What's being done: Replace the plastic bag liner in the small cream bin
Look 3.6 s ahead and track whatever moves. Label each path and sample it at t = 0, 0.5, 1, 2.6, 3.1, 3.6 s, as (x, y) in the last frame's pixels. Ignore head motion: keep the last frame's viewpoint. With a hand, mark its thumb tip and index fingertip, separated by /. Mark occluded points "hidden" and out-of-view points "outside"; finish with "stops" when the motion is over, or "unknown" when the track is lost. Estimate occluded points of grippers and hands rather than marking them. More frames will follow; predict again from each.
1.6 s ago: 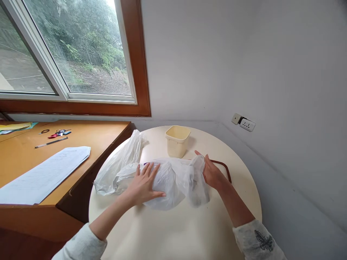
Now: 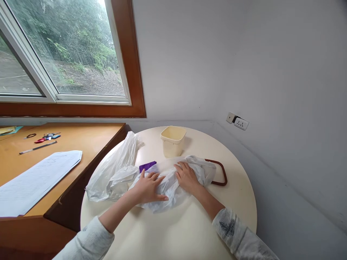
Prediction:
small translucent white plastic bag: (173, 184) (174, 186) (173, 186) (175, 174) (171, 193) (176, 191)
left hand: (168, 199)/(167, 176) (168, 199)/(166, 177) (168, 199)/(167, 177) (184, 160)/(186, 156) (188, 174)/(188, 174) (180, 182)/(190, 177)
right hand: (177, 173)/(174, 166) (171, 169)/(168, 161) (175, 174)/(172, 167) (189, 132)/(187, 119) (191, 180)/(176, 168) (192, 151)/(196, 151)

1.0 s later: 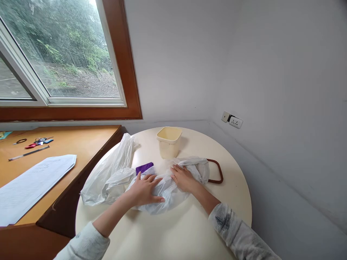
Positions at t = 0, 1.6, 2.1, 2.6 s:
small translucent white plastic bag: (170, 187) (170, 174) (167, 194) (172, 191)
left hand: (164, 201)/(164, 179) (180, 160)/(181, 157) (184, 174)/(184, 174) (176, 183)/(185, 178)
right hand: (172, 175)/(169, 169) (184, 133)/(182, 120) (186, 180)/(171, 169) (186, 152)/(190, 151)

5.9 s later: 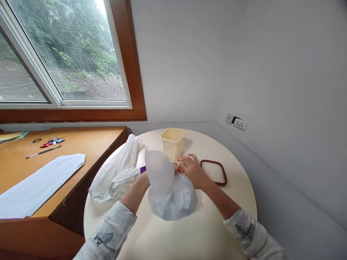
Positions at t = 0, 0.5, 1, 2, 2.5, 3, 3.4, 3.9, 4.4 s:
small translucent white plastic bag: (171, 189) (176, 185) (173, 188) (176, 185) (174, 181) (176, 181) (176, 181) (182, 180) (184, 179)
right hand: (184, 170)/(180, 172) (192, 172)/(177, 158) (194, 181)/(179, 184) (194, 182)/(185, 184) (192, 181)/(182, 180) (192, 181)/(188, 184) (192, 175)/(182, 173) (188, 163)/(184, 161) unknown

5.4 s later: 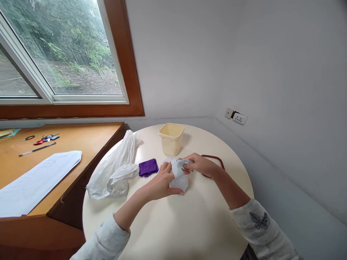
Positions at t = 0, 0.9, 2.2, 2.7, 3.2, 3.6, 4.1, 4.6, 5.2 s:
small translucent white plastic bag: (179, 176) (174, 184) (175, 175) (180, 179) (177, 177) (202, 128) (192, 135) stops
left hand: (184, 195)/(188, 175) (178, 193)/(177, 186) (173, 173)/(179, 160) (180, 178)/(184, 182) (173, 168)/(173, 165) (169, 177)/(171, 170) (169, 181)/(172, 173) (168, 182)/(172, 175) (146, 172)/(146, 166)
right hand: (185, 168)/(190, 172) (182, 177)/(176, 173) (181, 164)/(178, 156) (180, 150)/(178, 157) (177, 173)/(173, 165) (206, 123)/(206, 121) (192, 134)/(192, 130) (194, 141)/(194, 133) (169, 175)/(158, 169)

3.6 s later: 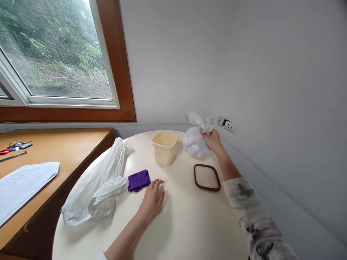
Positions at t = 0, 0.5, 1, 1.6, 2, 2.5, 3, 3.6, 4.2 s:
small translucent white plastic bag: (197, 137) (187, 144) (188, 147) stops
small cream bin: (165, 147) (165, 147) (165, 147) (165, 147) (165, 147) (165, 147) (166, 148) (165, 174) (173, 179)
purple cloth: (139, 181) (139, 181) (139, 181) (140, 181) (137, 182) (150, 184) (171, 184) (185, 174) hidden
left hand: (163, 192)/(165, 184) (163, 196)/(166, 187) (161, 197)/(166, 189) (137, 187)/(137, 180) (122, 180)/(123, 179) (128, 179)/(129, 178) (161, 156)/(156, 143) (164, 186)/(163, 183) (171, 202)/(150, 166)
right hand: (201, 133)/(201, 130) (187, 143)/(187, 138) (189, 151)/(189, 143) (163, 189)/(151, 183) (131, 196)/(131, 180) (155, 182)/(150, 186) (174, 180)/(173, 176) (183, 173)/(184, 168) (180, 177)/(180, 169)

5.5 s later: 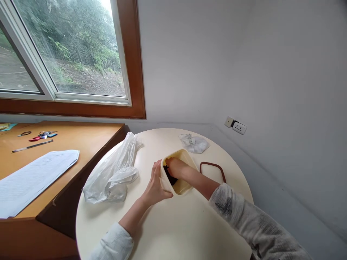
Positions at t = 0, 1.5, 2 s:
small cream bin: (179, 173) (185, 176) (185, 177)
left hand: (173, 191)/(160, 160) (175, 194)/(169, 165) (175, 190)/(172, 167)

